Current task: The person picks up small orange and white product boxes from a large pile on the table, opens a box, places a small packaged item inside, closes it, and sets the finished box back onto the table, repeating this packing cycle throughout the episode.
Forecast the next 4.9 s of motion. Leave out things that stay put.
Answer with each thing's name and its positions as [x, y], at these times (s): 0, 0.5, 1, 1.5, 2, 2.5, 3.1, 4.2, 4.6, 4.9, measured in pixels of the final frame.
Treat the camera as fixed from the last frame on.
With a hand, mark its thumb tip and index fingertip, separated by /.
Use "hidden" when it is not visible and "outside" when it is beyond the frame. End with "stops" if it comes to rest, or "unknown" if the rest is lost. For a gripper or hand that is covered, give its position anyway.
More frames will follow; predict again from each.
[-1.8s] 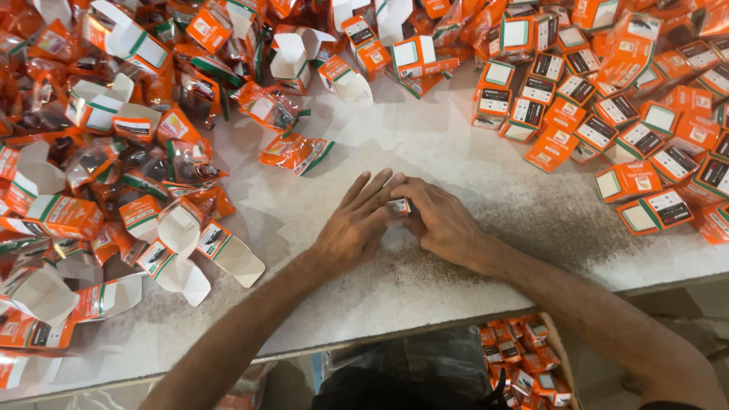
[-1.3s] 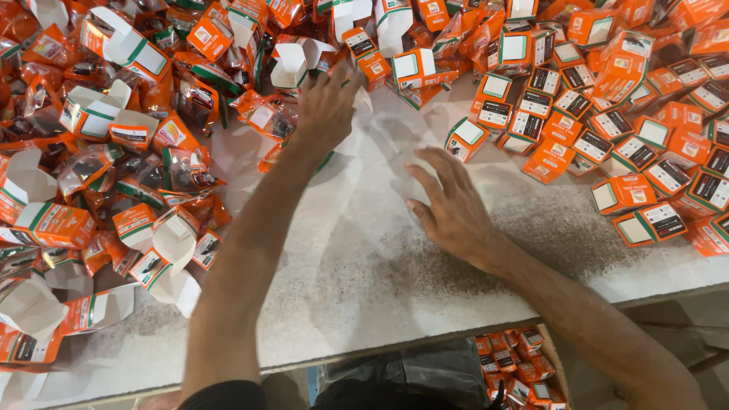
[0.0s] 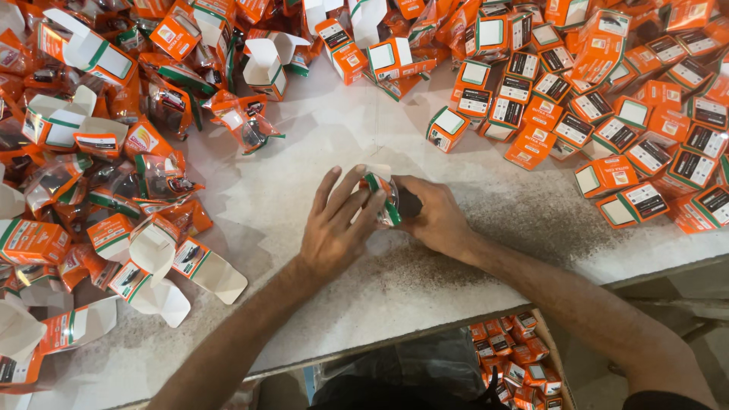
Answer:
orange and white box: [382, 191] [376, 193] [376, 198] [382, 203] [385, 210] [481, 97] stops
orange and white box: [207, 269] [207, 269] [207, 269] [207, 269] [207, 269] [211, 281] [373, 204] [369, 192] [366, 193] [367, 200]
orange plastic packet: [241, 117] [241, 117] [241, 117] [241, 117] [241, 117] [241, 117] [234, 113] [381, 157] stops
left hand: [383, 219]/[387, 190] [378, 192]/[368, 182] [358, 189]/[363, 195] [379, 220]/[379, 197] [373, 227]/[376, 217] [210, 261]/[212, 244] [273, 143]/[262, 104] [378, 197]/[372, 179] [373, 186]/[369, 176] [346, 197]/[358, 198]
right hand: [389, 219]/[385, 181] [383, 226]/[387, 176] [387, 224]/[381, 193] [390, 220]/[399, 188] [401, 224]/[390, 211] [386, 204]/[393, 160] [380, 221]/[390, 184] [381, 224]/[377, 177] [380, 220]/[385, 183] [385, 223]/[377, 197]

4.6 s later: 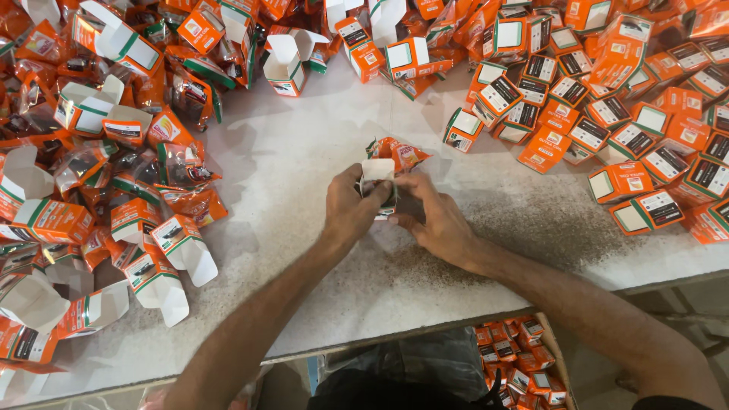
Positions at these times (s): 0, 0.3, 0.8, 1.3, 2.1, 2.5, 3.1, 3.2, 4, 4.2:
orange and white box: [461, 130] [461, 130] [461, 130] [461, 130] [510, 95] hidden hidden hidden hidden hidden
orange and white box: [379, 189] [381, 196] [387, 200] [388, 205] hidden hidden hidden hidden hidden hidden
orange plastic packet: [396, 153] [396, 153] [396, 153] [396, 153] [396, 153] [403, 155] [391, 154] [411, 143] [396, 197] [398, 192]
orange and white box: [413, 59] [413, 59] [413, 59] [413, 59] [413, 59] [413, 59] [487, 108] [478, 115] [417, 195] [416, 197]
left hand: [385, 186]/[381, 175] [358, 195]/[370, 196] [376, 216]/[386, 194] [384, 231]/[378, 219] [378, 189]/[376, 159] [403, 168]/[401, 140] [435, 175]/[463, 125] [411, 173]/[428, 128] [385, 206]/[396, 182] [398, 214]/[402, 181]
right hand: [391, 219]/[397, 183] [395, 223]/[388, 196] [399, 220]/[406, 191] [394, 227]/[399, 188] [496, 115]/[521, 91] [436, 152]/[449, 114] [487, 127]/[475, 118] [470, 139]/[473, 121] [407, 218]/[405, 177] [406, 217]/[406, 175]

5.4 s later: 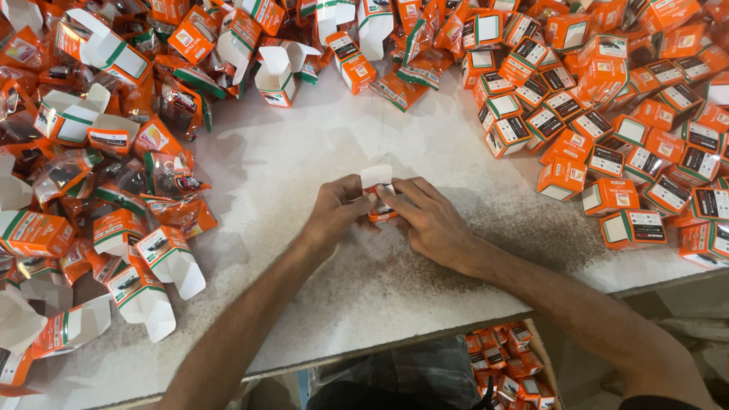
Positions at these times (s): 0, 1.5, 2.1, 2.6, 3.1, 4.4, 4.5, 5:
orange and white box: [379, 197] [475, 116] stops
orange and white box: [278, 74] [292, 67] [422, 172] [392, 191] [391, 194] [384, 202] [382, 199] [388, 200]
orange plastic packet: [399, 90] [399, 90] [407, 99] [389, 209] [390, 188] hidden hidden hidden
left hand: [372, 197]/[377, 196] [299, 98]/[292, 68] [404, 109]/[393, 54] [369, 204]/[370, 197] [382, 190]/[381, 185] [383, 216]/[384, 189] [383, 210]/[383, 191] [374, 222]/[379, 214]
right hand: [404, 224]/[383, 190] [408, 190]/[431, 138] [412, 190]/[432, 150] [396, 214]/[392, 169] [396, 218]/[389, 169] [394, 215]/[399, 186] [394, 215]/[400, 185] [389, 222]/[388, 168]

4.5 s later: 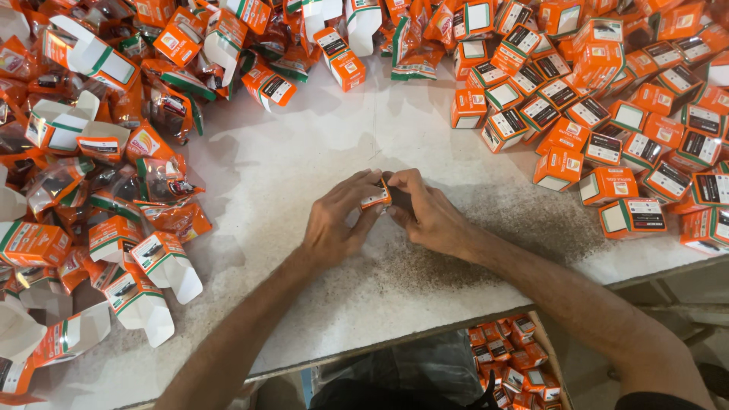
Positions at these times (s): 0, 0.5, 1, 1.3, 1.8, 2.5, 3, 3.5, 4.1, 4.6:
orange and white box: [377, 196] [384, 196] [470, 106] stops
orange and white box: [341, 58] [341, 58] [367, 71] [446, 130] [404, 157] [380, 188] [379, 190] [374, 191] [372, 194] [381, 195]
orange plastic packet: [417, 63] [417, 63] [417, 63] [417, 63] [398, 93] [375, 191] [370, 190] [372, 193] [371, 188] hidden
left hand: [379, 207]/[378, 188] [370, 219]/[375, 211] [388, 84]/[367, 48] [420, 141]/[435, 87] [396, 127]/[407, 96] [366, 214]/[366, 184] [373, 204]/[373, 185] [375, 188]/[375, 181] [370, 194]/[366, 182] [376, 213]/[375, 202]
right hand: [390, 211]/[395, 181] [386, 218]/[382, 164] [412, 164]/[436, 118] [423, 162]/[437, 125] [404, 189]/[410, 150] [381, 221]/[381, 180] [380, 221]/[382, 179] [381, 223]/[389, 174] [383, 216]/[383, 191] [389, 215]/[393, 189]

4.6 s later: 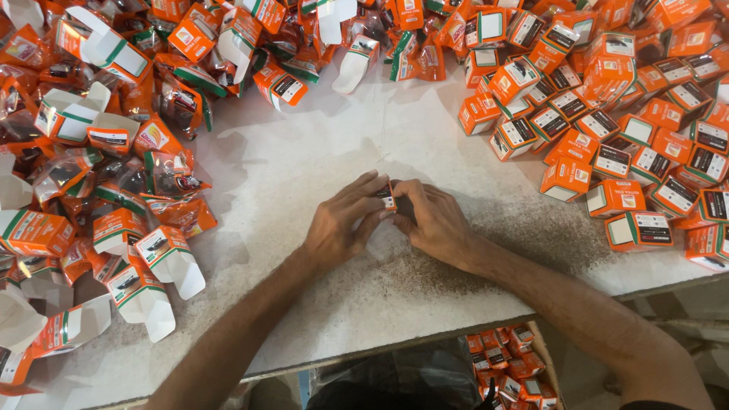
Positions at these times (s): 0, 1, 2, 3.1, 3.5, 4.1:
orange and white box: [387, 198] [477, 112] stops
orange and white box: [355, 64] [433, 121] [400, 198] [379, 193] [386, 199] [395, 200]
orange plastic packet: [426, 60] [426, 60] [384, 196] [378, 196] hidden hidden
left hand: [381, 216]/[381, 205] [415, 119]/[435, 101] [377, 213]/[383, 195] [370, 187]/[369, 187] [385, 214]/[388, 189] [384, 228]/[393, 217]
right hand: [394, 219]/[400, 193] [423, 161]/[455, 111] [387, 223]/[390, 187] [391, 216]/[387, 187] [392, 215]/[405, 186] [403, 219]/[381, 180]

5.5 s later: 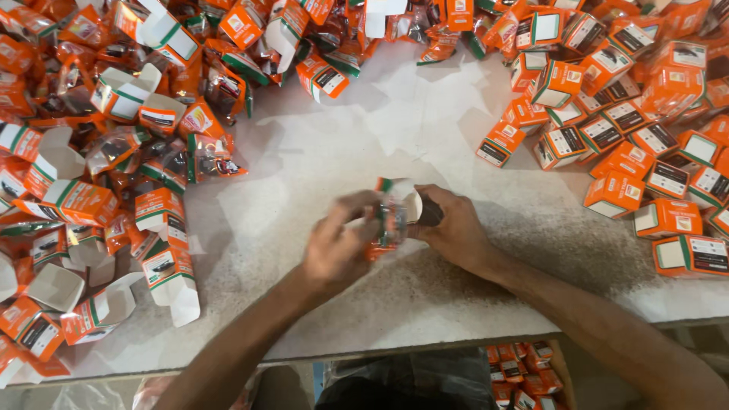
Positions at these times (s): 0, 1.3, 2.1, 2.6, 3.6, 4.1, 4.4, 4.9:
orange and white box: [412, 207] [392, 209] [400, 214] [470, 122] [477, 100] stops
orange and white box: [170, 280] [170, 280] [170, 280] [170, 280] [170, 280] [231, 233] hidden hidden
left hand: [381, 225]/[370, 221] [374, 204]/[385, 203] [397, 233]/[399, 217] [207, 131]/[133, 105] outside [148, 93]/[140, 99] outside [311, 223]/[309, 167]
right hand: [404, 231]/[409, 192] [405, 236]/[397, 204] [406, 231]/[406, 210] [433, 180]/[454, 135] [342, 306]/[322, 275] [254, 263]/[235, 257] [304, 177]/[281, 170] [396, 191]/[399, 154]

